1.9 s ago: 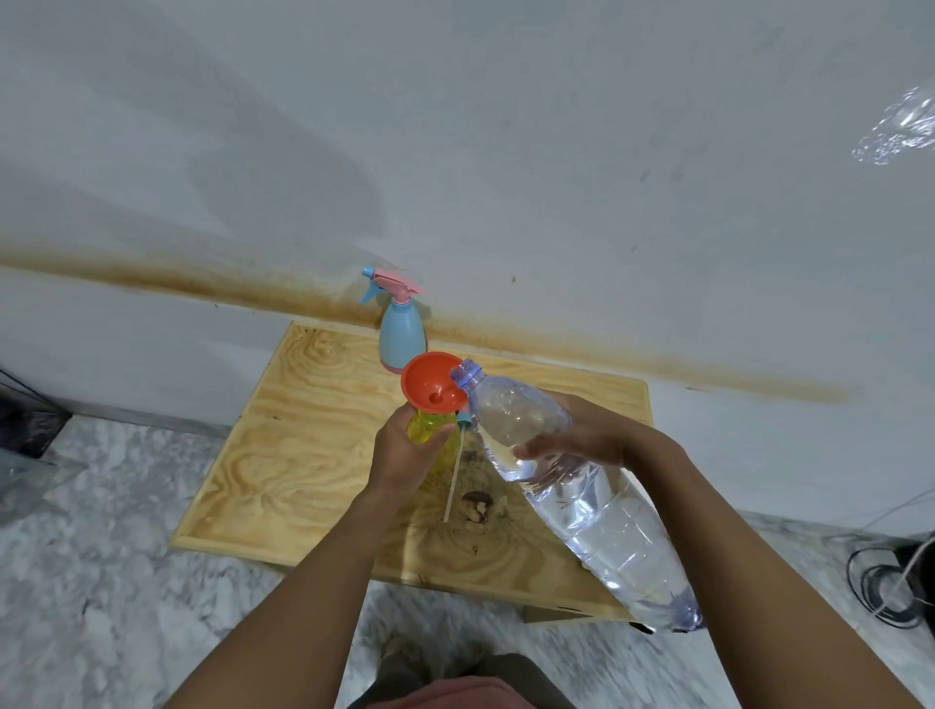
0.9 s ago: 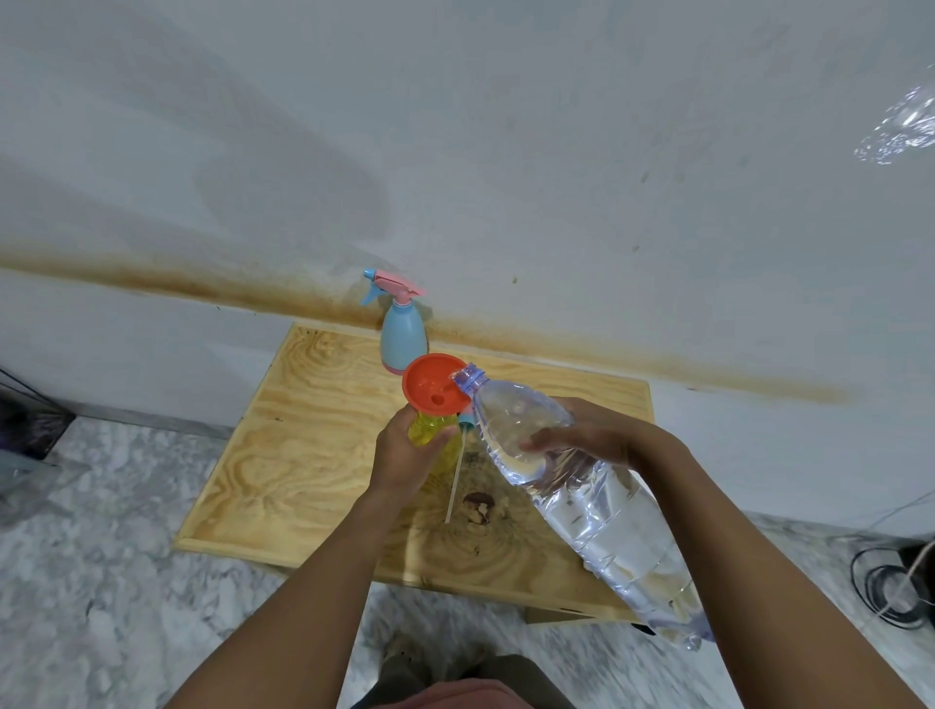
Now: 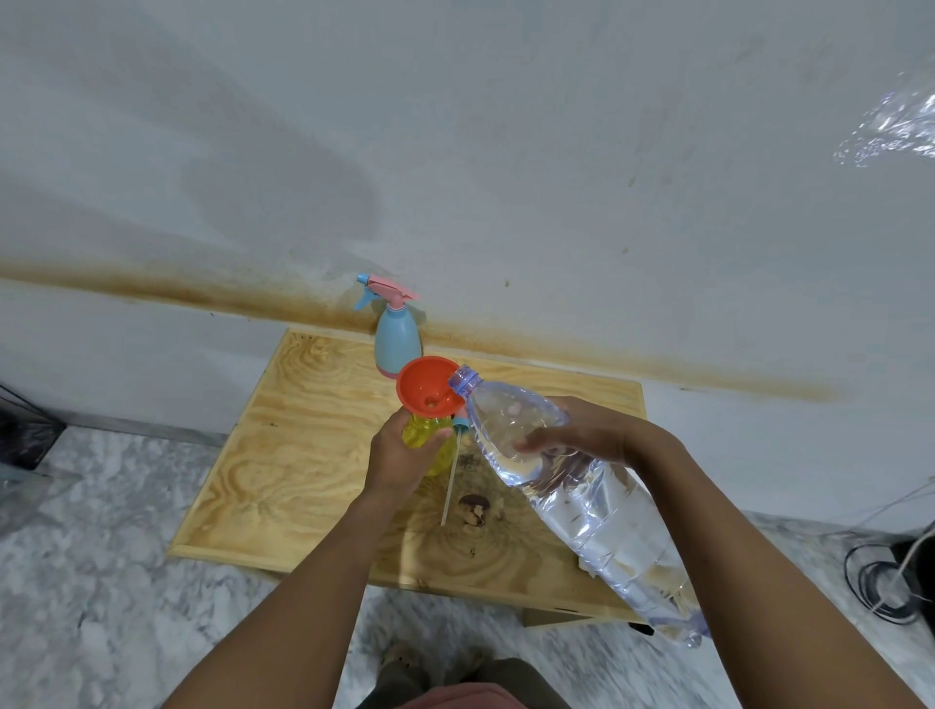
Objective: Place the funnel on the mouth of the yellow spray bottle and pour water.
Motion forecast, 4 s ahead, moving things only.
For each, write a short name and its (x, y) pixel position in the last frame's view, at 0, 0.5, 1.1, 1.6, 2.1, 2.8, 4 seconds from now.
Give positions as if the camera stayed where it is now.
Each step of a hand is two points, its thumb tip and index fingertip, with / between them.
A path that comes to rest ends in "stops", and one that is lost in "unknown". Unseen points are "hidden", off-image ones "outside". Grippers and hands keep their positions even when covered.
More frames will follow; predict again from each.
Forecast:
large clear plastic water bottle: (583, 507) (582, 506) (581, 505) (582, 505) (572, 498) (543, 467) (564, 430)
left hand: (449, 427)/(434, 404) (450, 429)/(435, 405) (451, 428)/(437, 403) (449, 428)/(437, 406) (449, 430)/(435, 405) (450, 430)/(436, 405) (553, 519)/(523, 454)
right hand: (511, 443)/(506, 427) (511, 439)/(518, 439) (511, 436)/(539, 457) (507, 443)/(521, 454) (512, 452)/(495, 390) (510, 441)/(523, 375) (543, 406)/(595, 352)

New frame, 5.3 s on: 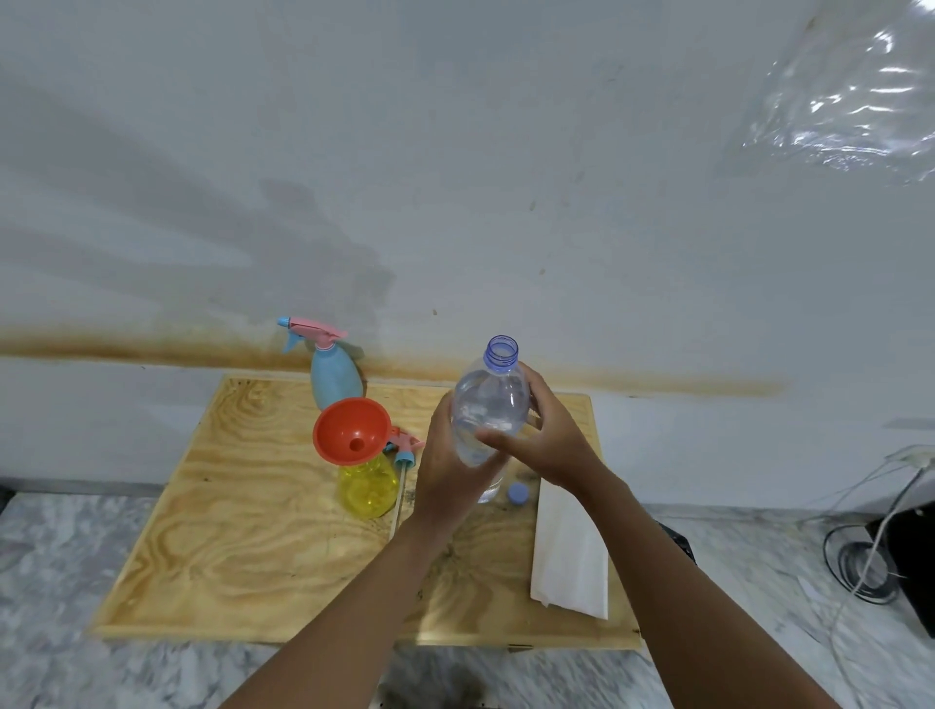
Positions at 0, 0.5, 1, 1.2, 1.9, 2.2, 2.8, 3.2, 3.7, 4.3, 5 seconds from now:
blue bottle cap: (517, 493) (517, 493) (517, 493) (517, 493) (532, 445) (565, 351) (504, 355) stops
right hand: (473, 431)/(499, 364) (480, 436)/(505, 366) (552, 412)/(538, 406) (531, 478)/(528, 463) (526, 448)/(533, 438) (556, 353)/(561, 330) (491, 361)/(496, 332) (506, 361)/(502, 334) (498, 359)/(504, 330) (486, 361)/(498, 323) (492, 360)/(502, 331)

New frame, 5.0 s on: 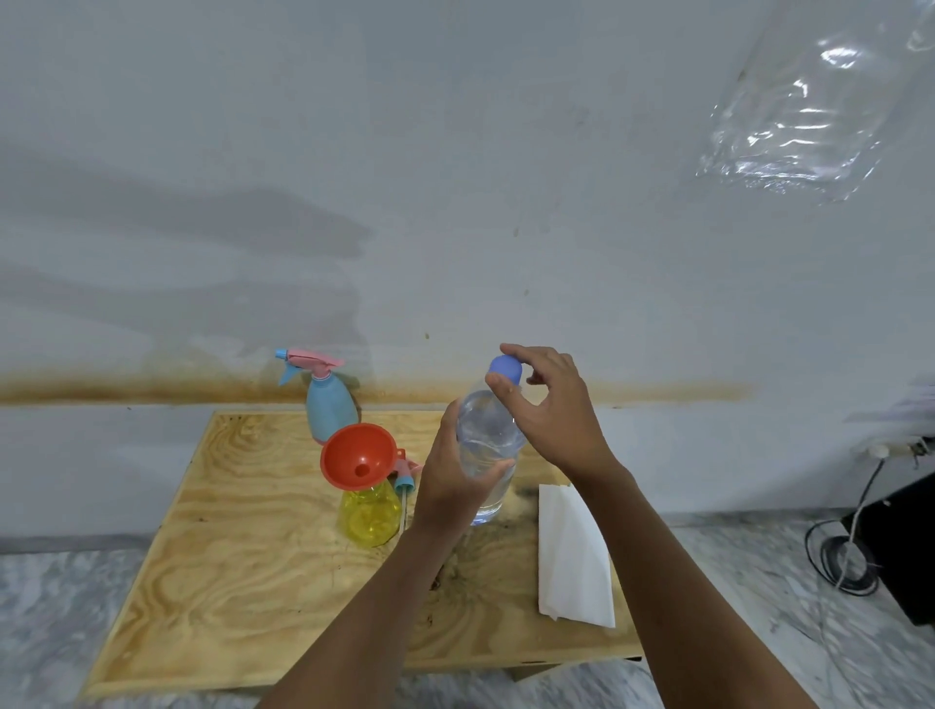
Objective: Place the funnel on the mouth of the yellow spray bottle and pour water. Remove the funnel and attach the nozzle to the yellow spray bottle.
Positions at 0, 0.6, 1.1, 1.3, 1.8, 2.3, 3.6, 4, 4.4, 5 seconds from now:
orange plastic funnel: (359, 456) (359, 456) (359, 456) (355, 451) (395, 444) (418, 545) (388, 523) stops
yellow spray bottle: (371, 513) (371, 513) (358, 508) (365, 501) (360, 482) (348, 494) stops
pink and blue spray nozzle with tube: (405, 469) (405, 469) (405, 469) (405, 469) (405, 469) (405, 469) (400, 463) (405, 370) (373, 354) (372, 374)
left hand: (514, 460)/(467, 395) (517, 463)/(446, 403) (380, 513)/(333, 480) (391, 496)/(368, 467) (371, 478)/(351, 447) (359, 496)/(335, 461) (364, 507)/(337, 464) stops
right hand: (491, 375)/(498, 348) (493, 371)/(506, 338) (359, 513)/(365, 462) (370, 492)/(369, 471) (424, 456)/(411, 466) (451, 540)/(443, 540) (397, 477)/(406, 471) (398, 393)/(413, 385) (359, 378)/(368, 355) (353, 395)/(377, 375)

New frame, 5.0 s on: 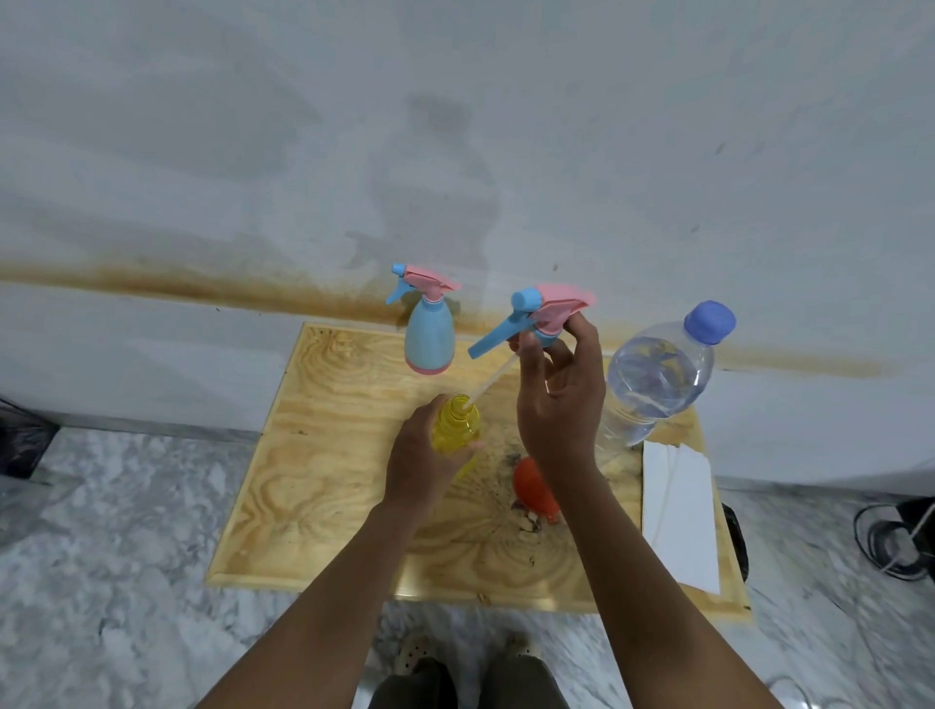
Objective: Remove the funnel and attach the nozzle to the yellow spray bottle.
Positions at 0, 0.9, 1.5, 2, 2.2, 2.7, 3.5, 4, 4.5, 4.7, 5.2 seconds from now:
pink and blue spray nozzle with tube: (546, 310) (459, 389) (449, 384) (462, 383) (469, 385) (469, 387) (481, 394) (475, 391) (479, 399) stops
left hand: (483, 443)/(451, 395) (478, 443)/(448, 400) (482, 437)/(456, 401) (480, 442)/(449, 404) (478, 445)/(457, 404) (476, 441)/(459, 401) (468, 436)/(453, 408) (464, 431)/(455, 407) (470, 433)/(453, 407) (470, 435)/(451, 409) (481, 449)/(446, 406)
right hand: (531, 334)/(546, 312) (447, 414)/(462, 386) (456, 416)/(465, 392) (453, 420)/(461, 396) (442, 419)/(470, 403) (457, 417)/(460, 399) (446, 409)/(466, 403) (449, 411)/(466, 406) (456, 435)/(460, 434) (465, 455)/(463, 443) (499, 424)/(489, 389)

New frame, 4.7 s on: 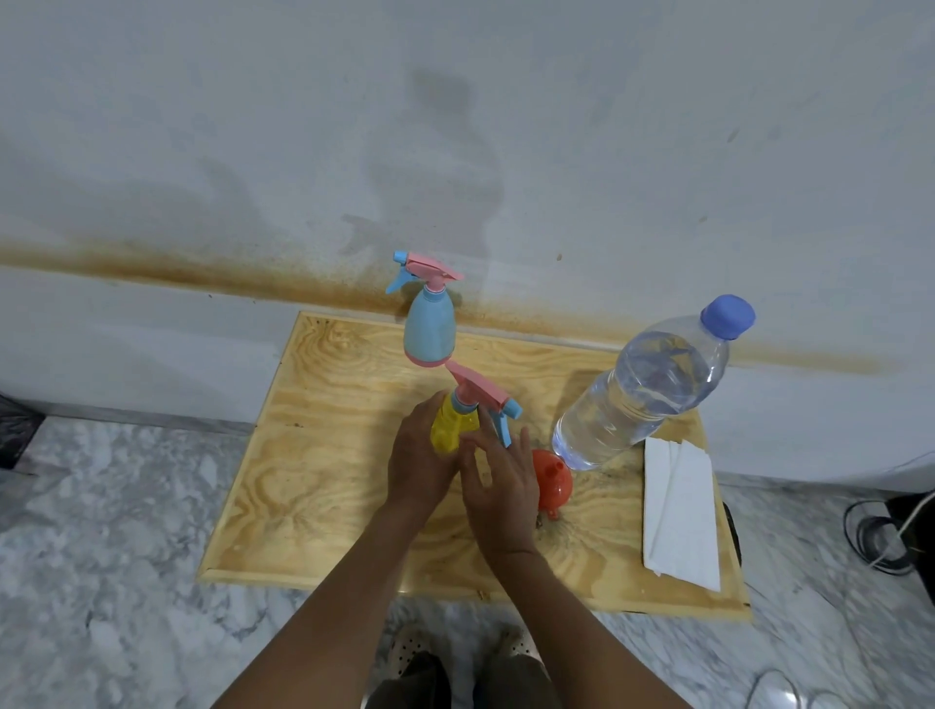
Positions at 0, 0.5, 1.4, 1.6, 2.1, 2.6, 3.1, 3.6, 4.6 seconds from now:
yellow spray bottle: (453, 428) (455, 428) (461, 420) (464, 412) (465, 406) (465, 389) (467, 389) (477, 401) (479, 402)
pink and blue spray nozzle with tube: (481, 390) (483, 391) (466, 329) (473, 318) (483, 296) (492, 285) (496, 304) (485, 309) (489, 283)
left hand: (471, 426)/(451, 400) (482, 441)/(446, 397) (490, 425)/(468, 373) (494, 418)/(481, 362) (499, 399)/(485, 339) (498, 386)/(480, 319) (500, 389)/(488, 330) (514, 394)/(486, 334) (514, 394)/(483, 330)
right hand: (467, 447)/(464, 435) (501, 416)/(491, 380) (464, 382)/(478, 356) (465, 368)/(481, 345) (462, 351)/(479, 317) (464, 327)/(485, 310) (474, 332)/(474, 310) (483, 341)/(483, 309) (484, 328)/(482, 310)

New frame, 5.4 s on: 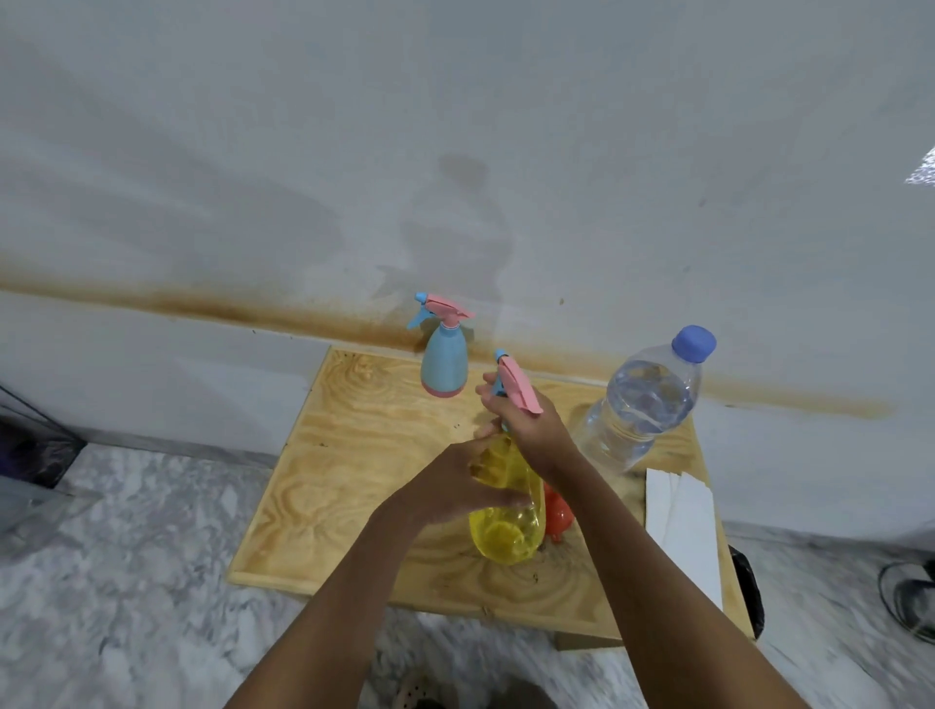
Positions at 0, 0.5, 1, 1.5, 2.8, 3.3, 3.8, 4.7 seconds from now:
yellow spray bottle: (505, 506) (525, 580) (502, 567) (496, 565) (503, 575) (499, 553) (503, 495) (505, 390)
pink and blue spray nozzle with tube: (516, 384) (510, 445) (497, 445) (494, 443) (497, 454) (513, 441) (520, 410) (522, 341)
left hand: (525, 501)/(524, 452) (531, 567)/(515, 560) (508, 562)/(499, 530) (503, 552)/(491, 526) (508, 560)/(497, 539) (516, 561)/(490, 512) (514, 511)/(489, 463) (517, 406)/(493, 374)
right hand: (486, 394)/(484, 378) (493, 457)/(486, 474) (481, 471)/(478, 462) (477, 461)/(476, 472) (484, 472)/(484, 482) (494, 469)/(513, 476) (511, 436)/(519, 451) (517, 355)/(524, 347)

